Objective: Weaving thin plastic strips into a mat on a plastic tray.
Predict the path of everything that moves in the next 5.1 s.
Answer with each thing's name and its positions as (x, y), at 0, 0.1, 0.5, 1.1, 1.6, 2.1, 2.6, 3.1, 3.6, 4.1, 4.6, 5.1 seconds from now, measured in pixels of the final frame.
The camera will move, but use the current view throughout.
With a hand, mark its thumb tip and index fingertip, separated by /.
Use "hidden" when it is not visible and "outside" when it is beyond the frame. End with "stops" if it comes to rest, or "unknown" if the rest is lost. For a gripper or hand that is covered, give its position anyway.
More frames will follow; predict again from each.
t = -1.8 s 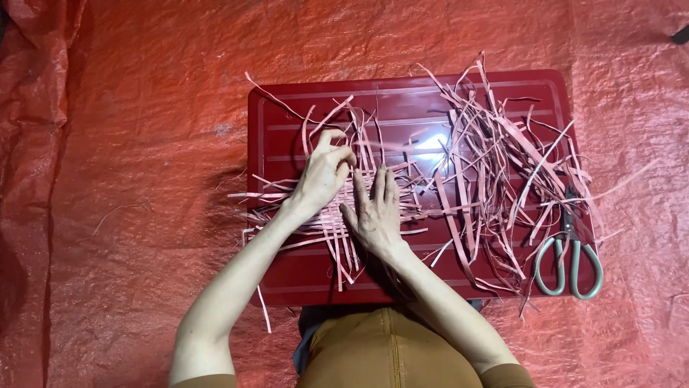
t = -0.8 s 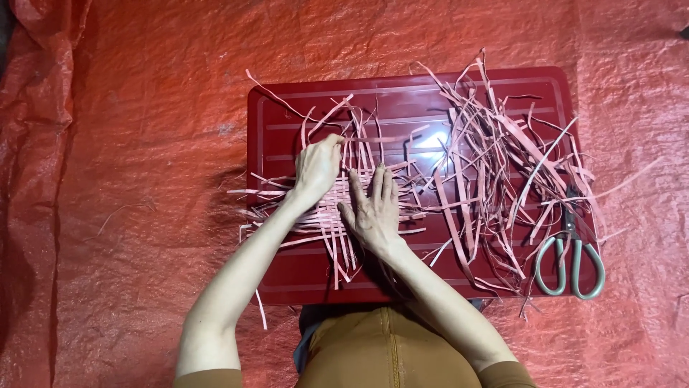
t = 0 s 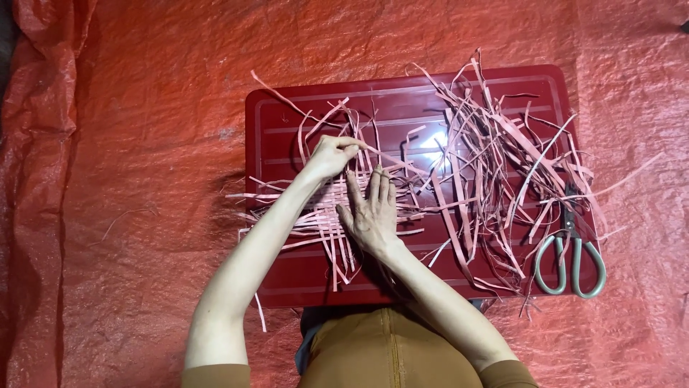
left hand: (356, 150)/(365, 147) (355, 146)/(363, 140) (356, 155)/(363, 149) (344, 171)/(340, 131) (322, 168)/(323, 155) (332, 184)/(331, 179) (329, 193)/(336, 179) (332, 193)/(337, 179) (312, 177)/(318, 166) (309, 162)/(304, 154) (308, 163)/(314, 152) (312, 168)/(315, 163)
right hand: (337, 207)/(351, 176) (338, 209)/(350, 176) (338, 208)/(350, 176) (338, 208)/(349, 176) (336, 208)/(349, 175) (336, 207)/(348, 174) (336, 207)/(349, 175) (339, 202)/(346, 170) (338, 204)/(342, 173) (338, 204)/(334, 177) stops

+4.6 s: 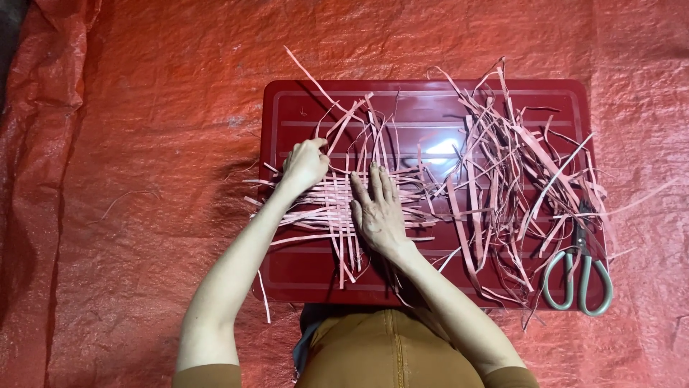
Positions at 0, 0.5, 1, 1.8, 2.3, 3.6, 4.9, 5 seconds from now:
left hand: (323, 160)/(329, 148) (330, 165)/(333, 161) (339, 174)/(343, 165) (324, 163)/(321, 164) (304, 171)/(302, 157) (305, 181)/(311, 171) (327, 200)/(328, 181) (326, 199)/(328, 181)

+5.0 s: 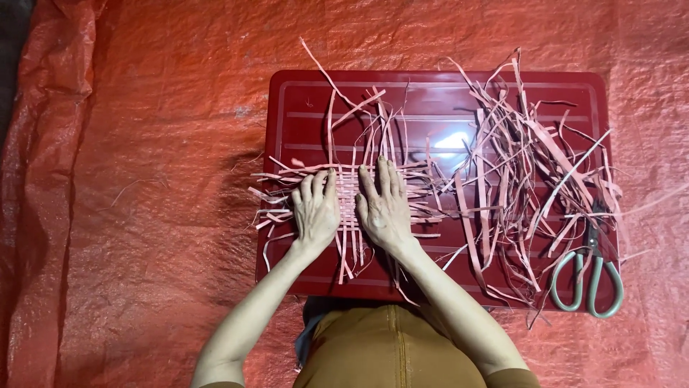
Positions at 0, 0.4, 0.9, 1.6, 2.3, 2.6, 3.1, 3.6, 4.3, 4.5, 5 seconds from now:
left hand: (331, 192)/(334, 174) (336, 198)/(338, 170) (337, 197)/(340, 169) (339, 198)/(344, 170) (348, 182)/(339, 165) (346, 181)/(338, 168) (348, 183)/(340, 168) (360, 197)/(340, 173) (358, 197)/(339, 170) (358, 198)/(341, 173) (359, 237)/(357, 192)
right hand: (358, 197)/(360, 168) (357, 197)/(359, 168) (358, 196)/(360, 167) (358, 196)/(360, 167) (358, 197)/(370, 165) (360, 197)/(370, 169) (360, 197)/(371, 171) (427, 169)/(424, 150) (373, 200)/(390, 169) (390, 190)/(395, 163) (397, 244)/(391, 197)

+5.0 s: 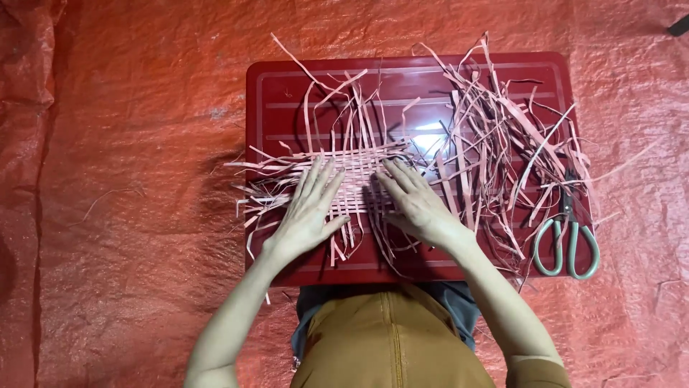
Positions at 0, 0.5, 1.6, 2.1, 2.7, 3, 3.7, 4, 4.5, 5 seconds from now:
long pink plastic strip: hidden hidden hidden hidden hidden hidden hidden (508, 103) (510, 101) (566, 112)
left hand: (348, 220)/(344, 175) (340, 218)/(333, 180) (370, 225)/(368, 194) (371, 231)/(370, 206) (368, 234)/(368, 210) (367, 234)/(367, 211) (363, 236)/(364, 213) (363, 238)/(368, 210) stops
right hand: (387, 223)/(377, 177) (389, 216)/(376, 179) (465, 206)/(453, 168) (507, 153)/(515, 156) (527, 158)/(532, 155) (497, 170)/(506, 172) (525, 162)/(538, 166) (486, 111)/(499, 110) (506, 102)/(509, 102) (579, 82)/(575, 81)

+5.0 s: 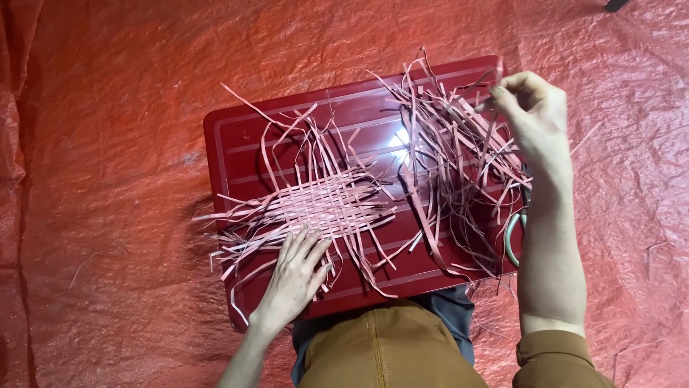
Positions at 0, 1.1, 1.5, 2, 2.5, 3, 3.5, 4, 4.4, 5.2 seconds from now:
long pink plastic strip: (492, 119) (563, 122) (459, 211) (346, 259) (355, 235) (343, 242) (344, 221) (331, 235) (339, 232) (215, 196)
left hand: (328, 267)/(329, 240) (327, 268)/(328, 241) (318, 270)/(292, 220) (312, 273)/(316, 266) (289, 270)/(295, 257) (269, 228)/(251, 244) (232, 258)/(244, 253) (217, 269)/(207, 286) (219, 306)/(215, 325) (233, 225)/(237, 176)
right hand: (496, 90)/(493, 90) (621, 82)/(615, 84) (476, 196)/(463, 187) (375, 255)/(377, 267) (415, 216)/(422, 215) (405, 271)/(407, 262) (450, 201)/(446, 200) (436, 211)/(448, 206) (450, 177)/(463, 179) (358, 262)/(357, 275)

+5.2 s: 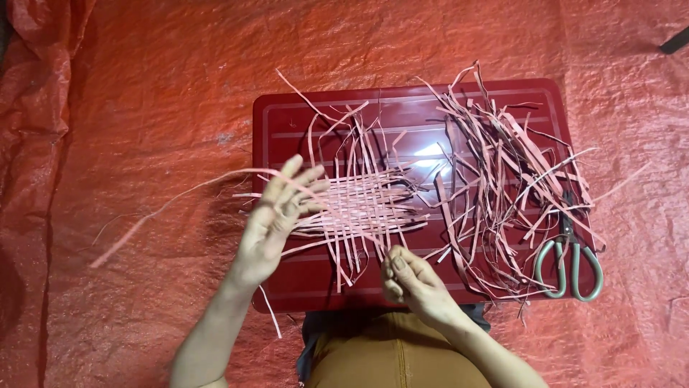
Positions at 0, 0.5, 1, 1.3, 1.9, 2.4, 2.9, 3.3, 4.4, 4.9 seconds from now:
long pink plastic strip: (274, 175) (282, 199) (349, 232) (362, 241) (362, 246) (304, 174) (392, 164) (395, 165) (392, 166) (389, 166)
left hand: (294, 204)/(301, 159) (286, 194)/(287, 191) (348, 237)/(343, 239) (363, 253)/(363, 251) (318, 268)/(326, 276) (290, 178)/(302, 174) (383, 193)/(392, 176) (381, 199)/(388, 173) (378, 199)/(392, 170) (376, 197)/(384, 172)
right hand: (395, 261)/(392, 274) (367, 292)/(358, 304) (363, 255)/(357, 227) (379, 224)/(374, 233) (403, 216)/(395, 229) (371, 188)/(374, 151) (389, 243)/(399, 219) (380, 244)/(400, 213) (379, 247)/(393, 209) (379, 245)/(387, 212)

